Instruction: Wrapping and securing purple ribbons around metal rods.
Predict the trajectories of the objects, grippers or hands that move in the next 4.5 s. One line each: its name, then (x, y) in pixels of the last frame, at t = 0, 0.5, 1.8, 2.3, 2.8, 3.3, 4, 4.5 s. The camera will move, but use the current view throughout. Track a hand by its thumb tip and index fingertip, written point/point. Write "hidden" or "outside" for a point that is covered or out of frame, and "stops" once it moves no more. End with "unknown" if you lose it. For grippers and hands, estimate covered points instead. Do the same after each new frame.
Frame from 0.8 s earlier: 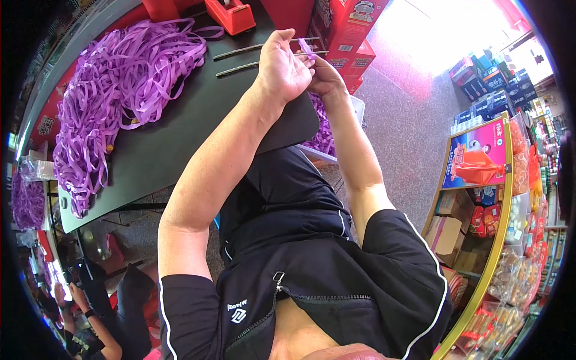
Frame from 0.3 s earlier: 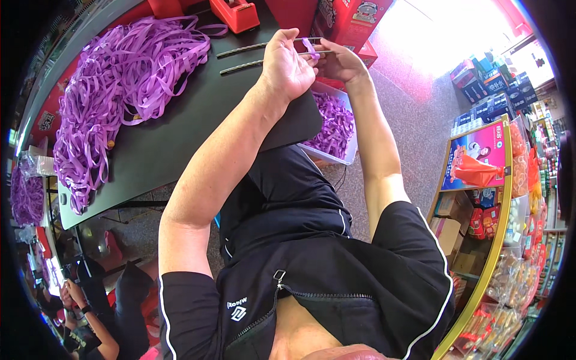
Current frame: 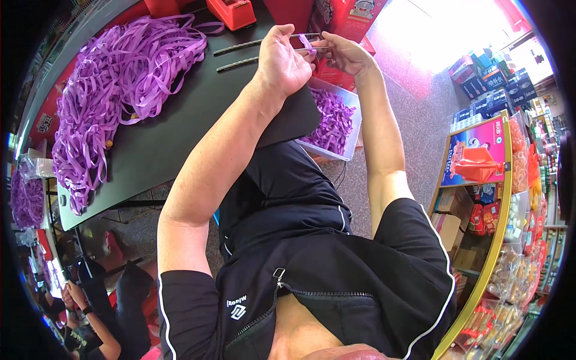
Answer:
left hand: (293, 24)/(301, 25) (293, 22)/(301, 25) (290, 23)/(303, 23) (292, 23)/(302, 24) (293, 22)/(302, 23) (306, 38)/(303, 31) (289, 75)/(291, 45) (288, 76)/(291, 45)
right hand: (324, 32)/(311, 45) (318, 37)/(315, 42) (307, 40)/(299, 39) (309, 43)/(306, 40) (312, 34)/(315, 40) (312, 29)/(315, 34) (304, 37)/(302, 46) (314, 52)/(312, 63)

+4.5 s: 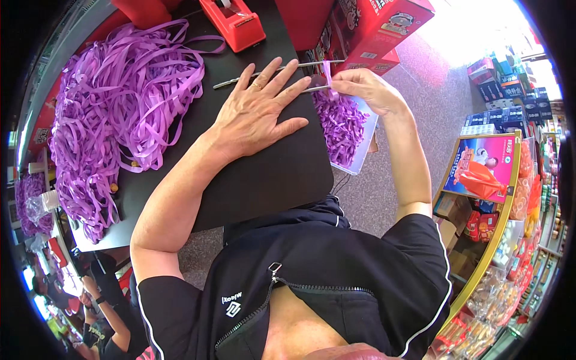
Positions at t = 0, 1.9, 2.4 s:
small purple ribbon bow: (330, 83) (346, 84) hidden
right hand: (334, 83)/(331, 93) (337, 63)/(330, 61) (357, 115)/(364, 113)

